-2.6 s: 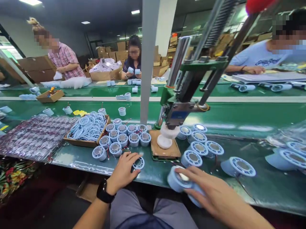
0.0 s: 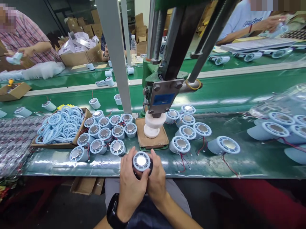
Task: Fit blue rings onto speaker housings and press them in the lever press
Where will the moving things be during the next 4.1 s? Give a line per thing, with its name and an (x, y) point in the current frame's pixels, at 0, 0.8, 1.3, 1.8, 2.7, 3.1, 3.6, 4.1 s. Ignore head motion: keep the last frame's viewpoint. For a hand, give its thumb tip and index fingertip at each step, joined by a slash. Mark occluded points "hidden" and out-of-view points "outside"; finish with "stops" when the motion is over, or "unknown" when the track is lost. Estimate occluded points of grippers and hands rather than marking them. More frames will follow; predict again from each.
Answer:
blue plastic ring: (142, 161) (147, 127) (152, 124) (150, 129) (165, 142) (241, 160) hidden hidden
light blue speaker housing: (142, 165) (147, 131) (152, 127) (150, 134) (164, 145) (237, 162) hidden hidden
press lever with red knob: (209, 38) (204, 18) (219, 10) outside outside stops
blue plastic ring: hidden hidden hidden hidden hidden (67, 112) (140, 168) (144, 162)
left hand: (143, 167)/(135, 149) (153, 132)/(149, 119) (161, 137)/(149, 114) (156, 146)/(152, 126) (77, 112)/(78, 114) (74, 109)/(71, 109) (131, 173)/(139, 175) (141, 168)/(143, 169)

